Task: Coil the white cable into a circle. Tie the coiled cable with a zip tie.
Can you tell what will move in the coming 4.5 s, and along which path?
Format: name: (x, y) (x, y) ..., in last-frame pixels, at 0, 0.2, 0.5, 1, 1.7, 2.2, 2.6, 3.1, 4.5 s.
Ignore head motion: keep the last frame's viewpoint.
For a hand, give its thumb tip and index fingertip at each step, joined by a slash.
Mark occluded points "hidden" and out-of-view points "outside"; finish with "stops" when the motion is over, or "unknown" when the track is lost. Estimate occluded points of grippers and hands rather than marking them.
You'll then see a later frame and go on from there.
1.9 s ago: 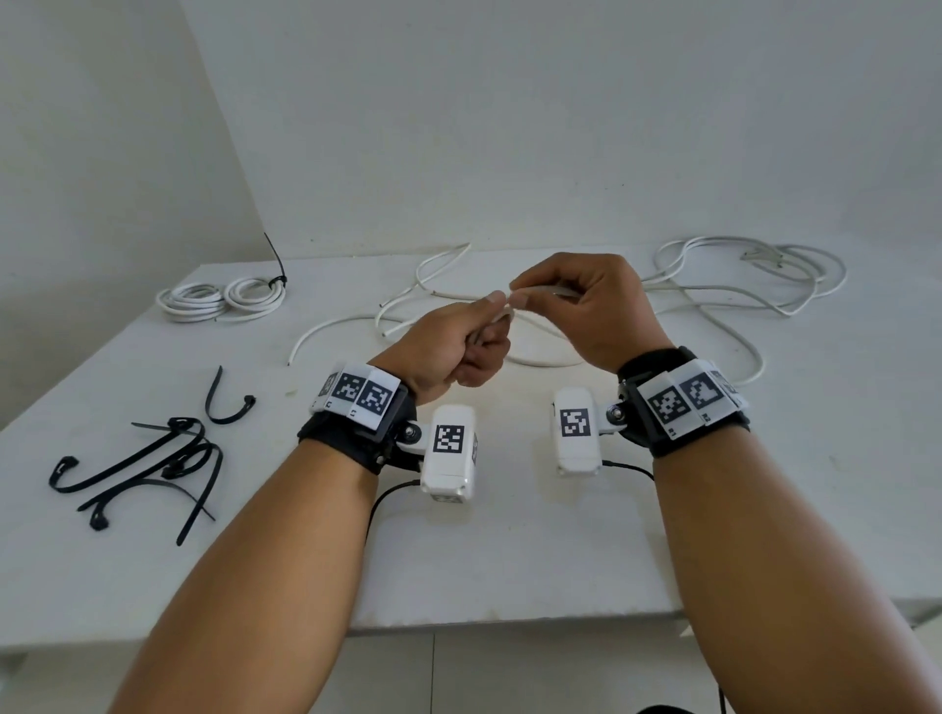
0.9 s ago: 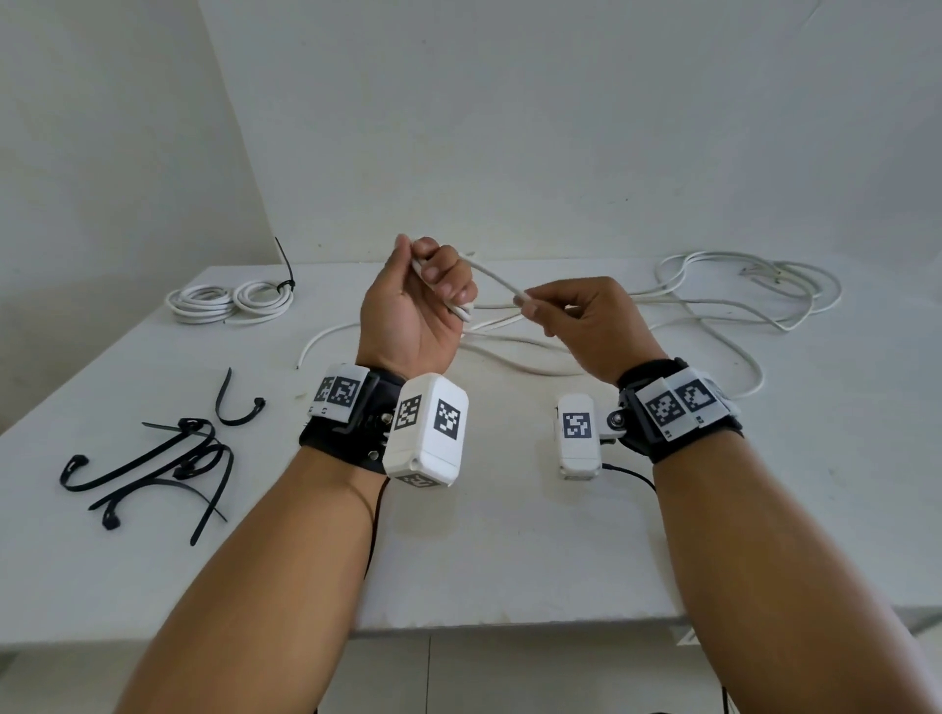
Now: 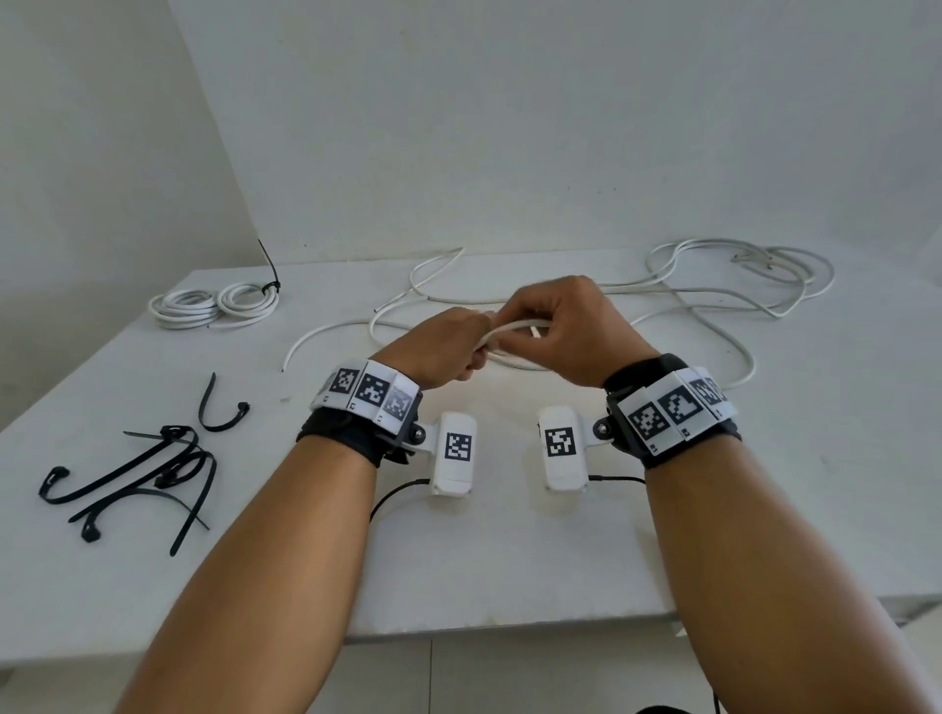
white cable: (497, 333) (494, 325) (497, 312) (414, 260) (454, 320) (498, 334) (468, 331) (478, 346) (69, 389)
black zip tie: (210, 417) (210, 417) (210, 417) (210, 417) (210, 417) (210, 417) (210, 417) (210, 417) (183, 426)
left hand: (491, 322)/(486, 351) (498, 294)/(496, 348) (478, 272)/(479, 333) (359, 223)/(387, 260) (468, 302)/(456, 336) (495, 289)/(476, 340) (448, 263)/(446, 328) (453, 285)/(471, 324) (64, 383)/(36, 408)
right hand: (498, 339)/(501, 335) (510, 308)/(519, 303) (529, 278)/(518, 284) (534, 273)/(515, 278) (484, 357)/(473, 360) (498, 293)/(509, 302) (485, 298)/(470, 278) (488, 309)/(473, 309) (232, 432)/(239, 421)

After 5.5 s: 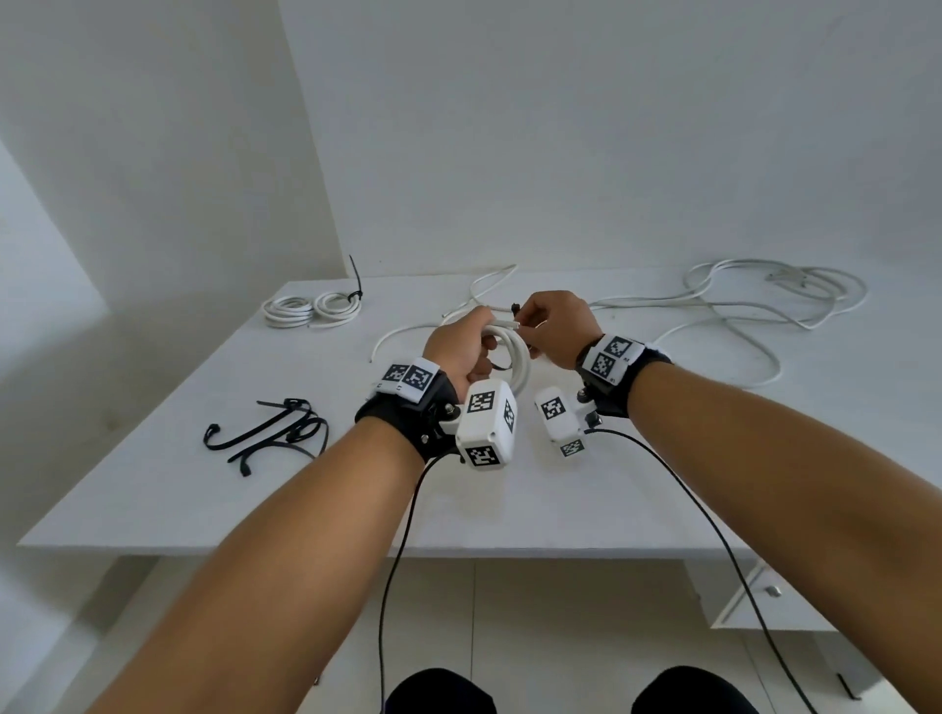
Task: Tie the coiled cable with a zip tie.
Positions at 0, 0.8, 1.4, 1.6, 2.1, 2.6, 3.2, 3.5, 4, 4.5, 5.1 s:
white cable: (506, 355) (543, 378) (536, 388) (515, 375) (530, 379) (527, 391) (514, 387) (506, 383) (502, 390) (503, 391) (521, 392)
black zip tie: (517, 311) (557, 322) (524, 352) (503, 349) (513, 335) (523, 337) (521, 334) (513, 346) (515, 359) (527, 356) (534, 345)
left hand: (492, 324)/(489, 343) (533, 350)/(535, 368) (520, 344)/(516, 363) (494, 345)/(499, 357) (500, 334)/(512, 354) (511, 350)/(515, 365) (509, 333)/(511, 352) (499, 336)/(502, 346) (500, 346)/(504, 354) (514, 345)/(516, 357) (518, 342)/(531, 353)
right hand: (521, 332)/(522, 331) (550, 345)/(556, 342) (521, 332)/(533, 324) (512, 386)/(506, 355) (511, 346)/(512, 344) (519, 328)/(520, 333) (527, 314)/(518, 311) (521, 328)/(513, 328) (524, 335)/(516, 349) (528, 329)/(526, 336) (541, 307)/(538, 324)

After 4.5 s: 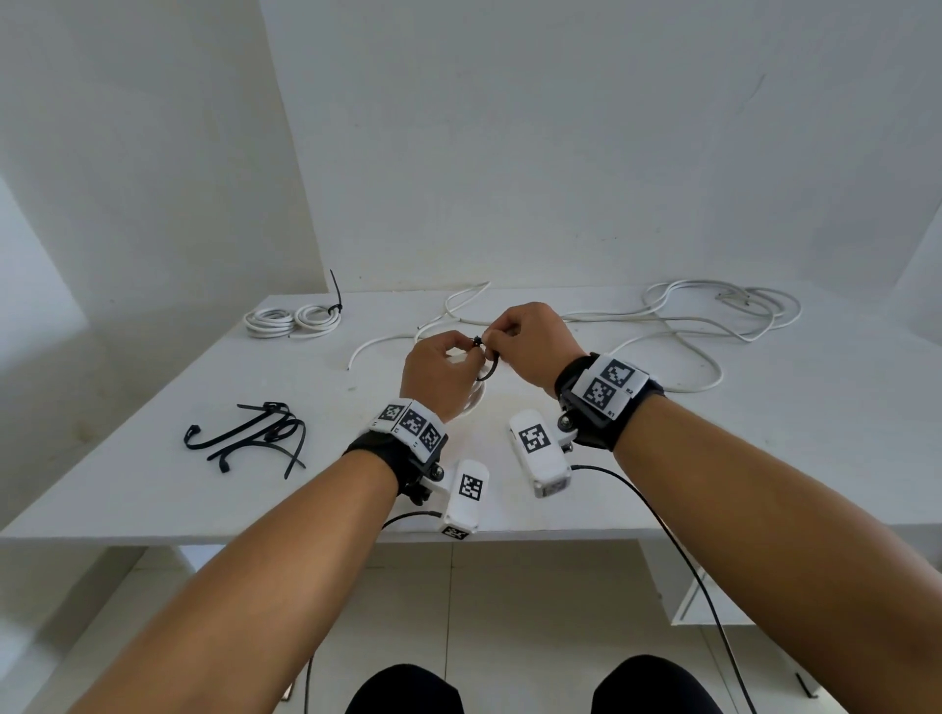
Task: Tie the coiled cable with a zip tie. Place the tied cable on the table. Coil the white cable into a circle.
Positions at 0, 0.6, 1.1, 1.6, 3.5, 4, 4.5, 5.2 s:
white cable: (468, 392) (484, 393) (492, 401) (487, 394) (379, 308) hidden hidden (368, 316)
black zip tie: (487, 358) (493, 348) (503, 347) (494, 322) (387, 293) (394, 296) stops
white cable: (581, 314) (581, 314) (581, 314) (581, 314) (581, 314) (581, 314) (488, 260) (471, 251)
left hand: (478, 350)/(479, 360) (481, 347)/(493, 357) (488, 346)/(493, 364) (491, 345)/(477, 359) (380, 316)/(379, 307) (389, 322)/(407, 325) (421, 316)/(424, 315) (467, 285)/(475, 300)
right hand: (491, 335)/(489, 342) (502, 316)/(500, 331) (513, 314)/(509, 317) (486, 312)/(483, 332) unknown

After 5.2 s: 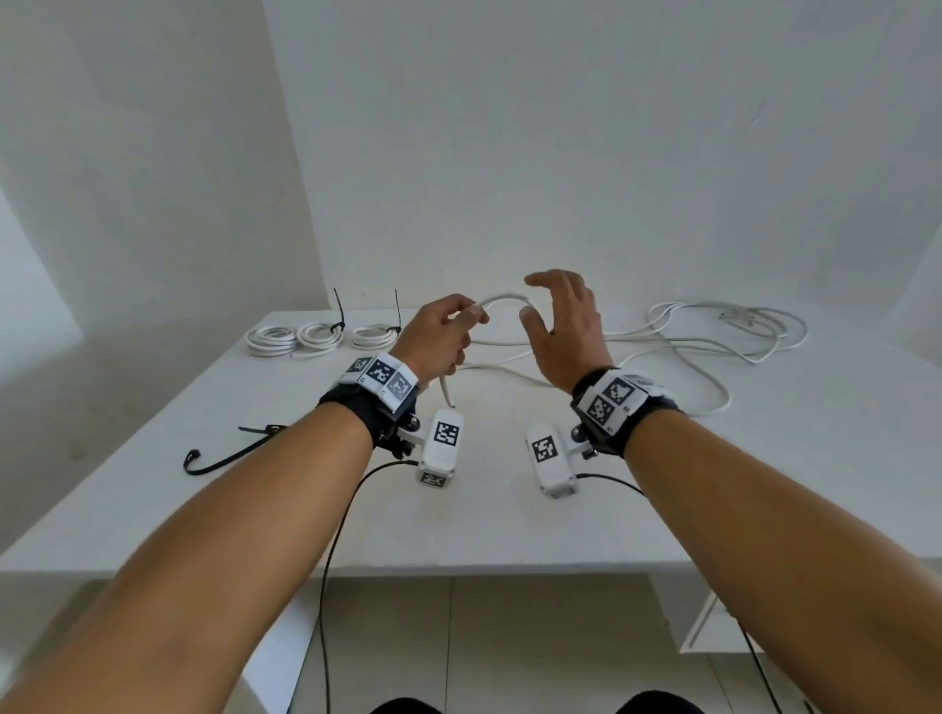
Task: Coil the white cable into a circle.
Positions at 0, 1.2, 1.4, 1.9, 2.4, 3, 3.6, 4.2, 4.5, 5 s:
white cable: (500, 297) (508, 381) (517, 389) (530, 366) (543, 333) (483, 380) (516, 371) (524, 335) (503, 336) (469, 361)
left hand: (476, 309)/(484, 325) (499, 286)/(503, 308) (517, 324)/(517, 347) (534, 342)/(518, 398) (530, 317)/(524, 366) (488, 305)/(489, 337) (519, 366)/(501, 401) (526, 304)/(524, 364) (497, 266)/(506, 312) (434, 281)/(451, 306)
right hand: (527, 312)/(526, 289) (512, 391)/(527, 413) (518, 395)/(525, 408) (551, 353)/(551, 353) (534, 325)/(544, 359) (488, 393)/(507, 417) (520, 375)/(520, 375) (536, 321)/(535, 348) (518, 342)/(537, 382) (495, 397)/(488, 406)

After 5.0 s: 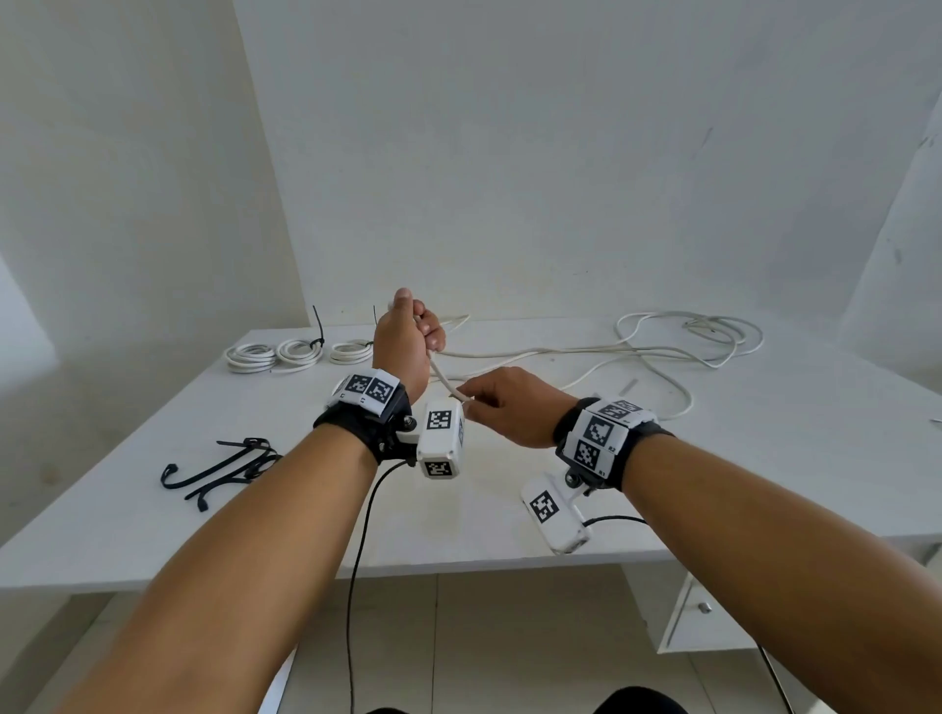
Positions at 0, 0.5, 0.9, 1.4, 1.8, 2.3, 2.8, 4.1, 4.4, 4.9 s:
white cable: (439, 368) (478, 395) (475, 386) (484, 329) (454, 323) (461, 370) (475, 388) (487, 350) (480, 339) (474, 343)
left hand: (405, 294)/(420, 316) (469, 369)/(468, 387) (475, 365)/(470, 407) (473, 303)/(465, 347) (433, 238)/(446, 276) (482, 346)/(463, 372) (492, 359)/(466, 408) (495, 285)/(478, 352) (479, 274)/(467, 341) (479, 281)/(460, 347)
right hand: (463, 401)/(458, 410) (479, 401)/(481, 408) (503, 363)/(510, 360) (497, 324)/(503, 355) (465, 347)/(450, 371) (473, 404)/(467, 426) (496, 371)/(501, 368) (502, 342)/(498, 321) (498, 337)/(495, 317) (489, 342)/(487, 319)

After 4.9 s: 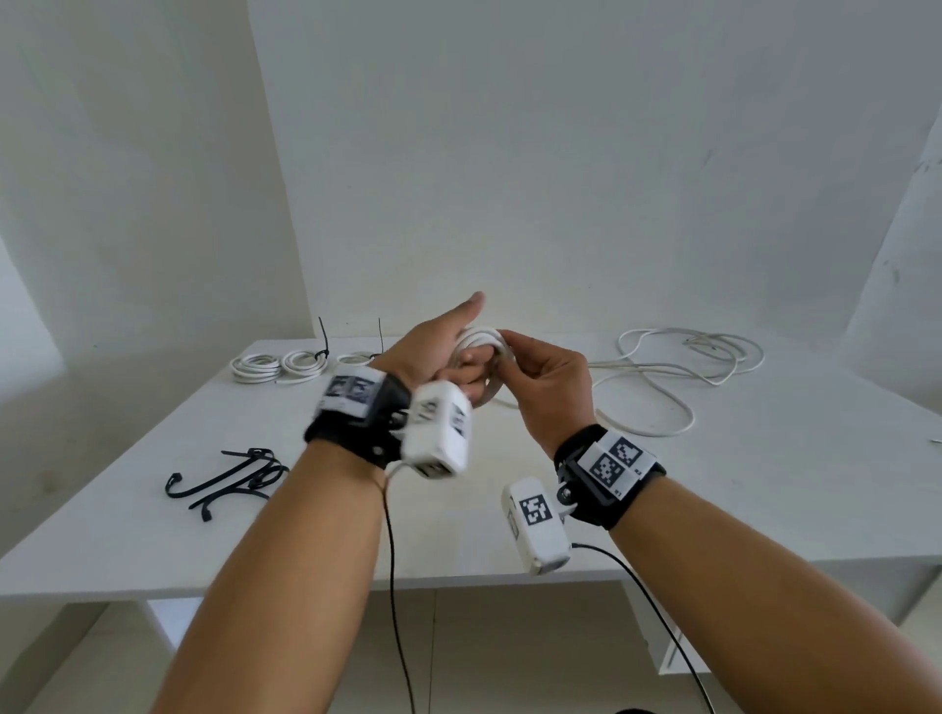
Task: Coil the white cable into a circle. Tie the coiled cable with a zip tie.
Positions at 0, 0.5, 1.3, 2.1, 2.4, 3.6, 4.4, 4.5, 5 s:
white cable: (480, 358) (466, 381) (427, 381) (254, 426) (178, 458) (457, 403) (461, 400) (454, 400) (468, 404)
black zip tie: (280, 473) (280, 473) (280, 473) (280, 473) (270, 478) (473, 373) (446, 383) (440, 382) (449, 377)
left hand: (486, 297)/(467, 362) (491, 308)/(458, 372) (407, 346)/(410, 362) (240, 381)/(244, 401) (162, 426)/(174, 425) (448, 369)/(452, 374) (448, 373)/(447, 386) (441, 374)/(439, 386) (452, 380)/(457, 389)
right hand: (495, 357)/(493, 334) (482, 364)/(475, 345) (436, 351)/(423, 339) (257, 398)/(231, 399) (277, 454)/(262, 465) (474, 386)/(473, 392) (476, 381)/(475, 370) (468, 401)/(468, 367) (458, 398)/(457, 393)

